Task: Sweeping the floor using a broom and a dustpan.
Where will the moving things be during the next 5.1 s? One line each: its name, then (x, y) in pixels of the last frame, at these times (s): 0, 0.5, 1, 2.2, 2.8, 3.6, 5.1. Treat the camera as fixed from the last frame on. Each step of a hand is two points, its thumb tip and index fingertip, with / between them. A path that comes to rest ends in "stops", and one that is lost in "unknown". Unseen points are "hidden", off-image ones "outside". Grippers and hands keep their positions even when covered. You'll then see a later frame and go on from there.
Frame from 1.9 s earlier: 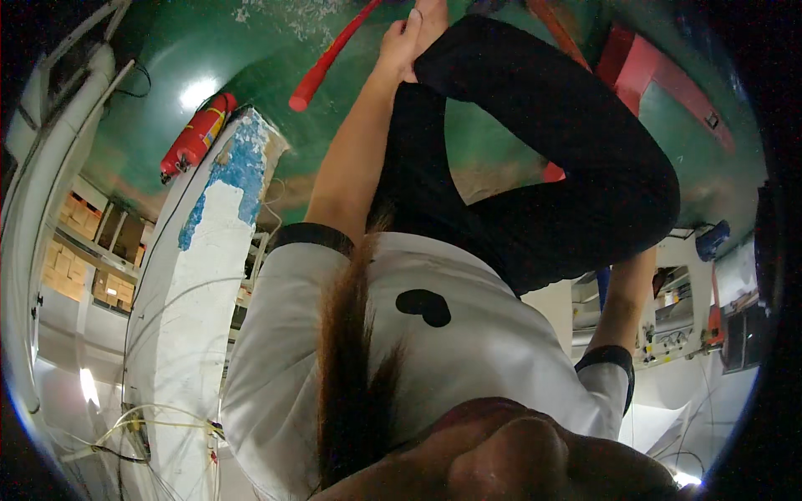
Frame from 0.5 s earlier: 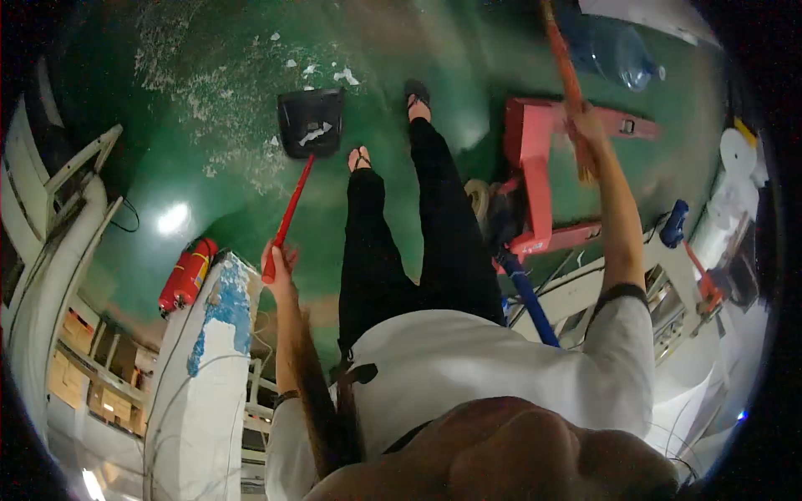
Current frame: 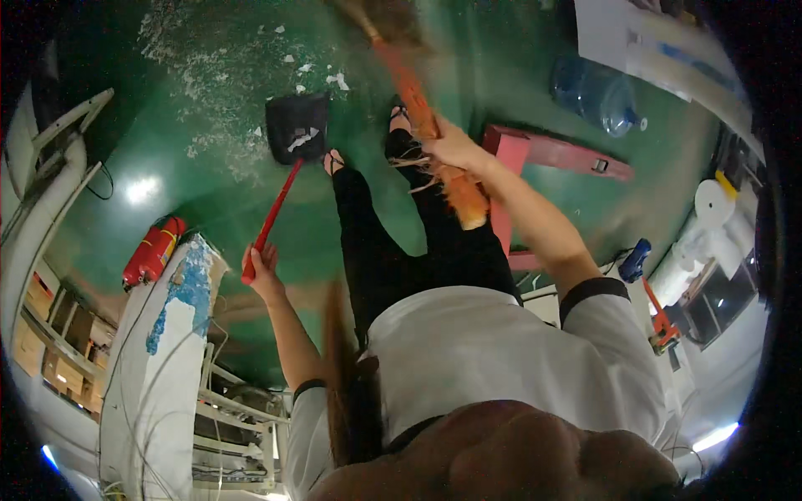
straw broom with orange handle: (403, 78) (454, 110) (321, 188) (262, 161) outside outside outside
black dustpan with long red handle: (298, 142) (258, 192) (240, 235) (235, 237) (215, 195) (222, 93) (253, 192)
left hand: (254, 252)/(252, 245) (245, 301)/(244, 294) (241, 321)/(240, 316) (237, 317)/(237, 311) (221, 310)/(222, 305) (218, 255)/(211, 253) (284, 293)/(287, 288)
right hand: (429, 139)/(437, 113) (515, 210)/(515, 179) (343, 213)/(343, 215) (316, 194)/(316, 188) outside outside outside

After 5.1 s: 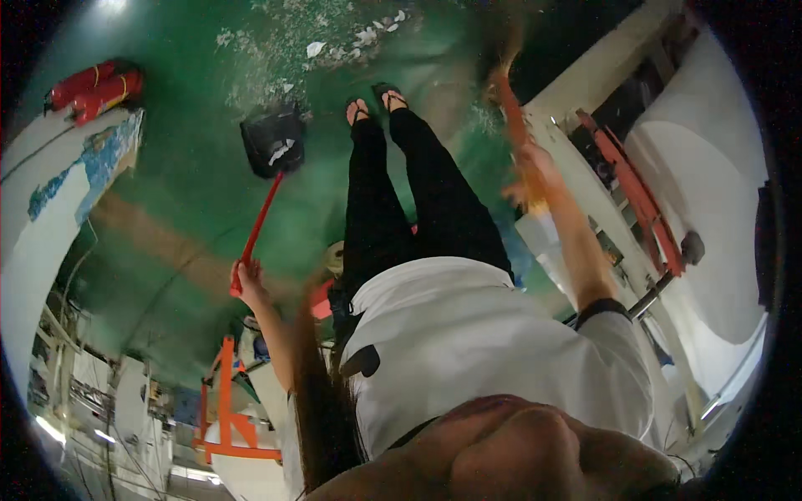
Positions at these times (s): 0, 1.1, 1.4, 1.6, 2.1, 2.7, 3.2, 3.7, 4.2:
straw broom with orange handle: (510, 106) (347, 52) (286, 76) (309, 39) outside outside (209, 15) outside outside
black dustpan with long red handle: (274, 153) (259, 172) (284, 176) (299, 187) (285, 178) (231, 155) (201, 166) (165, 125) (171, 20)
left hand: (239, 266)/(237, 260) (271, 283)/(275, 278) (298, 262)/(301, 258) (320, 268)/(321, 263) (311, 281)/(312, 275) (256, 267)/(259, 260) (214, 269)/(219, 264) (161, 223)/(167, 220) (120, 136)/(128, 136)
right hand: (523, 146)/(517, 148) (480, 64)/(479, 46) (334, 46)/(337, 34) (362, 16)/(368, 6) outside outside outside outside outside

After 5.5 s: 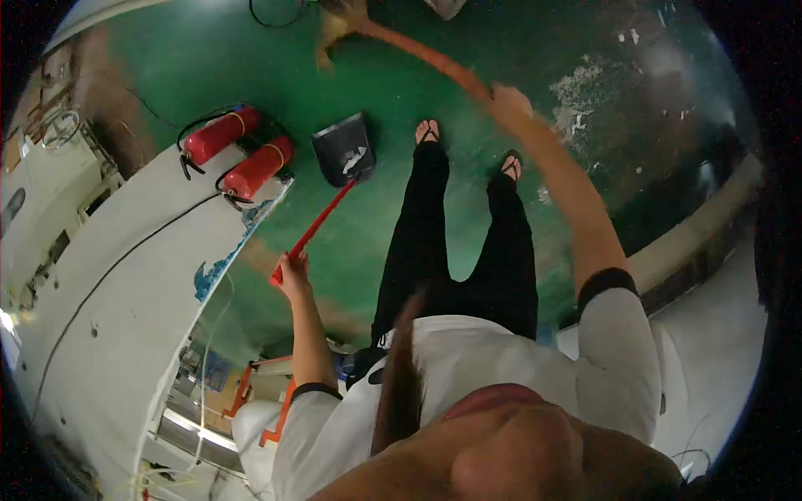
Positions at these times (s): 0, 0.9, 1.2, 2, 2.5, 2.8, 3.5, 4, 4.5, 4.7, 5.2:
straw broom with orange handle: (424, 54) (598, 85) (565, 30) (624, 205) (566, 277) (607, 196) (638, 223) (631, 139) (686, 205) (669, 255) (680, 209)
black dustpan with long red handle: (346, 159) (360, 109) (459, 82) (600, 53) (612, 43) (604, 40) (600, 31) (602, 32) (613, 47) (620, 52) (647, 76)
left hand: (283, 256)/(288, 253) (271, 208)/(272, 201) (347, 179)/(341, 172) (541, 12)/(523, 9) outside outside outside outside outside outside (658, 37)/(650, 33)
right hand: (483, 95)/(496, 95) (625, 172)/(631, 163) (586, 77)/(592, 77) (604, 311)/(603, 307) (545, 314)/(547, 303) (601, 222)/(592, 223) (629, 289)/(620, 280) (629, 156)/(622, 152) (685, 246)/(674, 237) (665, 295)/(659, 289) (678, 234)/(672, 228)

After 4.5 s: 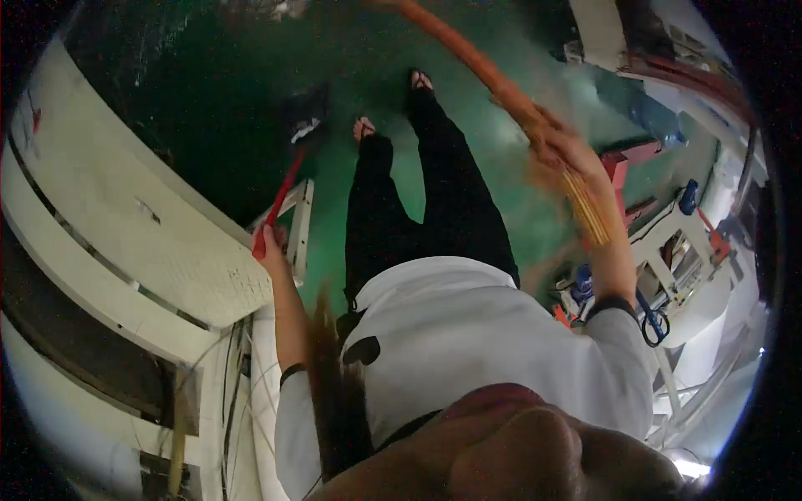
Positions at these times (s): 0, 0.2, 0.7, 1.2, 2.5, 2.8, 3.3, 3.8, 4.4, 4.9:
straw broom with orange handle: (486, 73) (563, 74) outside outside outside outside hidden hidden outside outside
black dustpan with long red handle: (305, 128) (306, 112) (319, 60) (326, 49) (318, 10) (306, 6) (289, 12) (301, 6) (306, 13) outside
left hand: (266, 228)/(263, 223) (262, 216)/(259, 213) (271, 164)/(272, 163) (239, 127)/(244, 131) (228, 36)/(240, 36) (213, 48)/(214, 53) (208, 61)/(206, 66) (217, 46)/(213, 50) (198, 31)/(199, 43) (203, 25)/(204, 32)
right hand: (534, 127)/(527, 108) (601, 133)/(598, 114) (543, 14)/(533, 11) (678, 65)/(670, 48) outside outside (663, 19)/(663, 11) outside outside (531, 5)/outside

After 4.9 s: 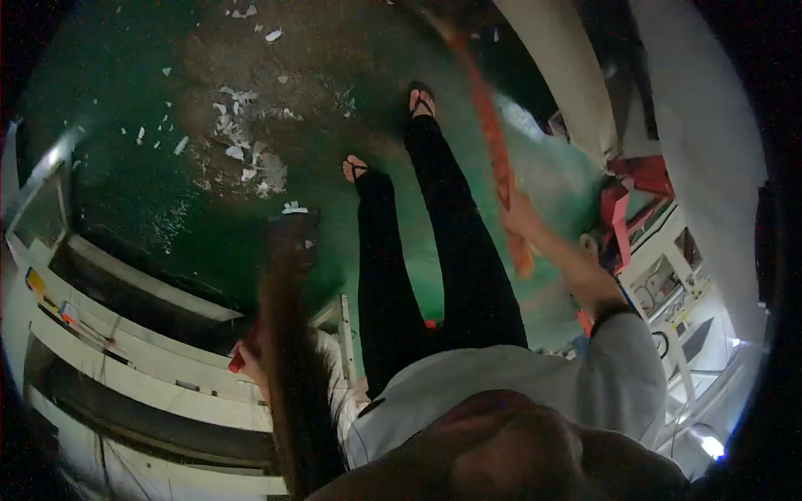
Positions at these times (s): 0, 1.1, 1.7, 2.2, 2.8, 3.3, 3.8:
straw broom with orange handle: (485, 110) (534, 111) (496, 222) (556, 220) (432, 151) (525, 176) (438, 201)
black dustpan with long red handle: (294, 247) (296, 239) (304, 264) (299, 271) (296, 261) (296, 283) (324, 293)
left hand: (244, 344)/(247, 344) (245, 317)/(245, 320) (254, 342)/(253, 343) (266, 358)/(267, 358) (267, 362)/(266, 361) (299, 369)/(297, 364) (339, 388)/(338, 382)
right hand: (499, 194)/(507, 166) (513, 121)/(529, 116) (525, 300)/(528, 272) (556, 229)/(549, 228) (436, 194)/(444, 162) (574, 270)/(584, 239) (469, 221)/(466, 212)

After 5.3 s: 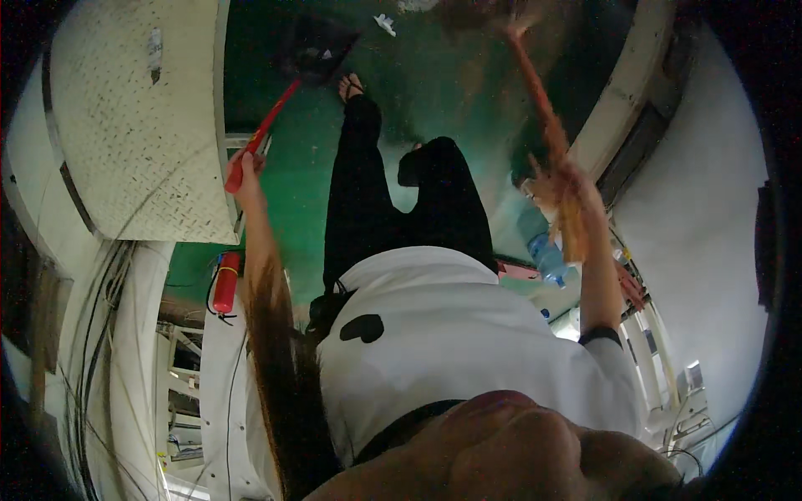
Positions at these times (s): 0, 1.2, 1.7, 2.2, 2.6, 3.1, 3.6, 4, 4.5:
straw broom with orange handle: (545, 110) outside outside outside outside outside outside outside outside
black dustpan with long red handle: (313, 58) outside outside (335, 8) outside outside outside outside outside
left hand: (244, 154)/(243, 150) (263, 84)/(260, 87) (253, 95)/(254, 102) (246, 132)/(256, 126) (236, 128)/(246, 125) (244, 79)/(255, 75) (253, 124)/(262, 115) (269, 108)/(277, 106) (268, 102)/(276, 97)
right hand: (567, 163)/(551, 152) (646, 59)/(628, 52) outside outside outside outside outside outside outside

